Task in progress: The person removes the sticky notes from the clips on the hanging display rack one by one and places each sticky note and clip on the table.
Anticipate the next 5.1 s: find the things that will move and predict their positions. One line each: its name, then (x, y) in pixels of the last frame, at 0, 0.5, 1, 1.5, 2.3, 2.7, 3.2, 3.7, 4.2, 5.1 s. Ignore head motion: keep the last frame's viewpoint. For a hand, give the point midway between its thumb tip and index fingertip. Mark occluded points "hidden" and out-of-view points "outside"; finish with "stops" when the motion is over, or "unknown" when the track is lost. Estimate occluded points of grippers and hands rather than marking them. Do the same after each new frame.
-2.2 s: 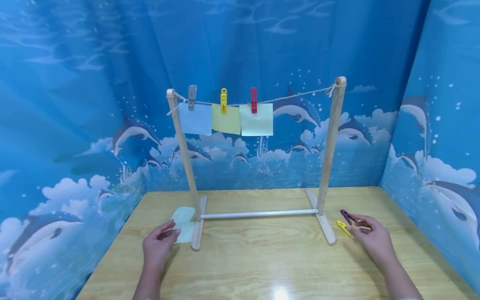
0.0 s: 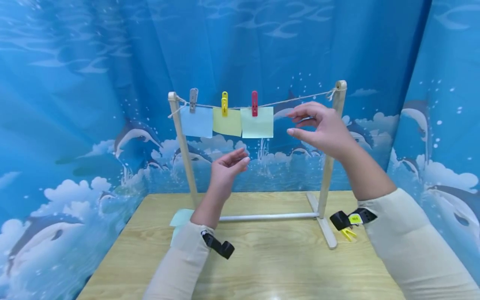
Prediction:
pale green sticky note: (257, 122) (257, 122) (257, 122) (257, 123) (255, 126) (252, 132) (245, 139) (240, 146) (234, 152) (207, 173)
red clothespin: (254, 103) (254, 103) (254, 103) (255, 104) (259, 107) (265, 94) (282, 97) (293, 109) (310, 134) (336, 168)
left hand: (247, 153) (250, 144) (251, 139) (251, 136) (245, 136) (242, 141) (235, 147) (229, 154) (223, 160) (197, 180)
right hand: (287, 123) (267, 100) (257, 94) (251, 95) (259, 96) (269, 82) (283, 89) (298, 106) (316, 132) (342, 168)

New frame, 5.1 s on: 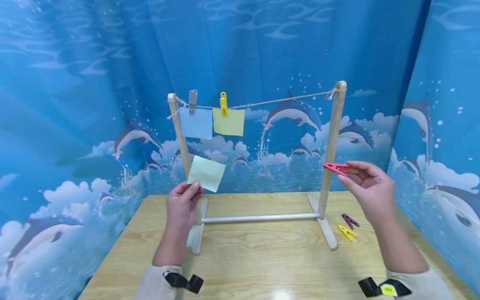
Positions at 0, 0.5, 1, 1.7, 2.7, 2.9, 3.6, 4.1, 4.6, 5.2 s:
pale green sticky note: (206, 174) (196, 181) (190, 191) (178, 212) (161, 232) (161, 234) (162, 233) (162, 235) (162, 236) (157, 233)
red clothespin: (337, 169) (348, 177) (353, 189) (365, 213) (372, 233) (371, 236) (369, 236) (367, 239) stops
left hand: (197, 182) (187, 189) (181, 198) (168, 220) (149, 240) (149, 239) (151, 238) (151, 240) (150, 243) (145, 240)
right hand: (343, 170) (354, 178) (359, 192) (370, 215) (374, 238) (374, 241) (375, 241) (372, 242) stops

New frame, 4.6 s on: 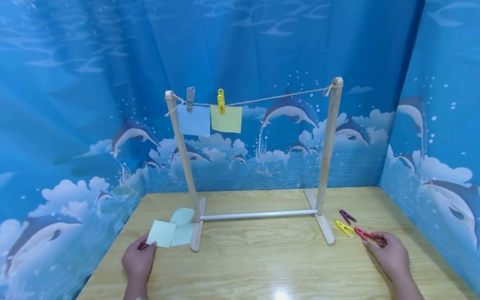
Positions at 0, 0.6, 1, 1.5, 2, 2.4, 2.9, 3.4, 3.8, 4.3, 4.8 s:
pale green sticky note: (161, 233) (156, 230) (157, 222) stops
left hand: (149, 241) (144, 238) (143, 231) (143, 229) (143, 227) (146, 218) (158, 215) (169, 210) (181, 204) (194, 195) (207, 186)
right hand: (369, 238) (368, 238) (368, 238) (368, 237) (369, 234) (362, 227) (353, 219) (340, 212) (331, 208) (318, 196) (307, 182)

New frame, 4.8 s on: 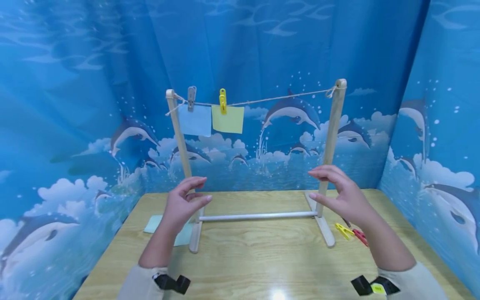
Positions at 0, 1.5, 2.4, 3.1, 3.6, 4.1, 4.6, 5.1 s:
yellow sticky note: (228, 119) (228, 119) (228, 119) (228, 119) (228, 122) (232, 124) (232, 130) (224, 145)
yellow clothespin: (223, 101) (223, 101) (223, 101) (223, 101) (223, 105) (234, 95) (256, 97) (280, 117)
left hand: (208, 187) (225, 156) (229, 139) (229, 133) (230, 133) (231, 134) (224, 138) (215, 149)
right hand: (309, 184) (270, 138) (235, 106) (225, 94) (219, 99) (235, 84) (258, 89) (286, 112)

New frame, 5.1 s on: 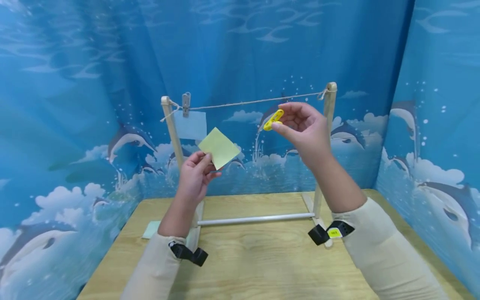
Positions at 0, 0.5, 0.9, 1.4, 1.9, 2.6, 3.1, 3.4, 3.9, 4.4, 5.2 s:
yellow sticky note: (219, 148) (214, 162) (209, 171) (195, 185) (187, 198) (177, 222) (164, 229) (159, 232) (158, 232) (160, 235) (156, 241)
yellow clothespin: (273, 120) (291, 145) (303, 159) (323, 176) (338, 193) (364, 212) (379, 219) (383, 223) (379, 226) (375, 229) (371, 232)
left hand: (210, 153) (205, 166) (200, 176) (185, 189) (176, 204) (165, 228) (152, 237) (147, 239) (146, 240) (147, 243) (141, 248)
right hand: (276, 116) (295, 143) (309, 158) (329, 175) (343, 195) (366, 215) (381, 223) (384, 228) (383, 231) (380, 234) (378, 236)

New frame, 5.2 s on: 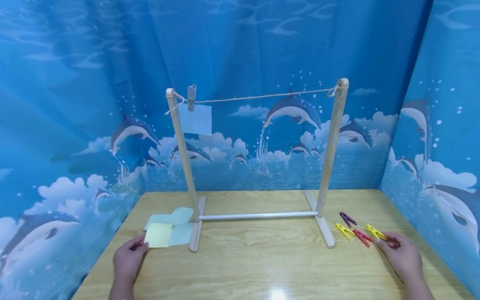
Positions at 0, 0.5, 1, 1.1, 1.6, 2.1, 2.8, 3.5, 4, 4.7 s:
left hand: (143, 242) (144, 243) (138, 240) (138, 239) (143, 228) (154, 214) (174, 188) (199, 158) (203, 146) (199, 136)
right hand: (382, 237) (380, 238) (380, 237) (381, 237) (381, 224) (366, 207) (338, 180) (300, 149) (268, 136) (227, 114)

